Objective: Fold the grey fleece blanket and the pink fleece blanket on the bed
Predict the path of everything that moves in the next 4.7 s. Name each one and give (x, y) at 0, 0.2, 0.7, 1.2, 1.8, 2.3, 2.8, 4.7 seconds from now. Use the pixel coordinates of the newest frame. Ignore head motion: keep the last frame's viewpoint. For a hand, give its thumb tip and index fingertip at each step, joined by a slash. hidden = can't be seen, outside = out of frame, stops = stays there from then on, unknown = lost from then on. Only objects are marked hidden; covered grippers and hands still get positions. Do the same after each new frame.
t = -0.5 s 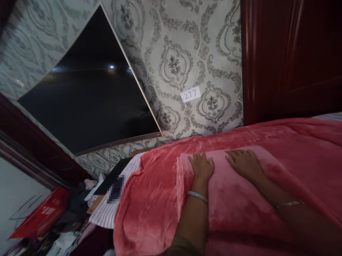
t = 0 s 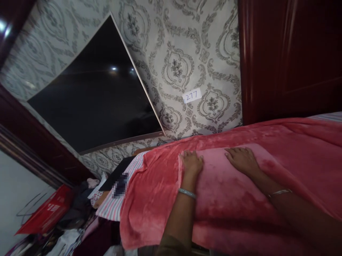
folded pink fleece blanket: (229, 182) (229, 182) (229, 182) (229, 182) (229, 182) (229, 182) (229, 182) (241, 183)
right hand: (227, 153)/(226, 150) (227, 153)/(226, 150) (246, 152)/(246, 146) (241, 153)/(243, 145) (239, 193)/(234, 177) (240, 192)/(234, 176) (242, 219)/(228, 198) (310, 196)/(309, 182)

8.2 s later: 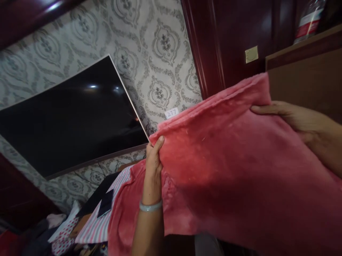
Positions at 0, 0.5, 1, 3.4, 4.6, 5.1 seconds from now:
folded pink fleece blanket: (246, 167) (224, 193) (225, 191) hidden hidden hidden
left hand: (164, 137)/(162, 136) (181, 158)/(178, 159) (184, 173)/(179, 168) unknown

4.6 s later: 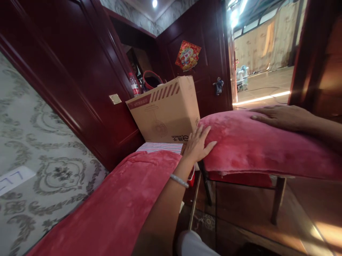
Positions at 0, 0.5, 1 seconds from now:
left hand: (215, 142)/(209, 128) (130, 208)/(129, 194) outside

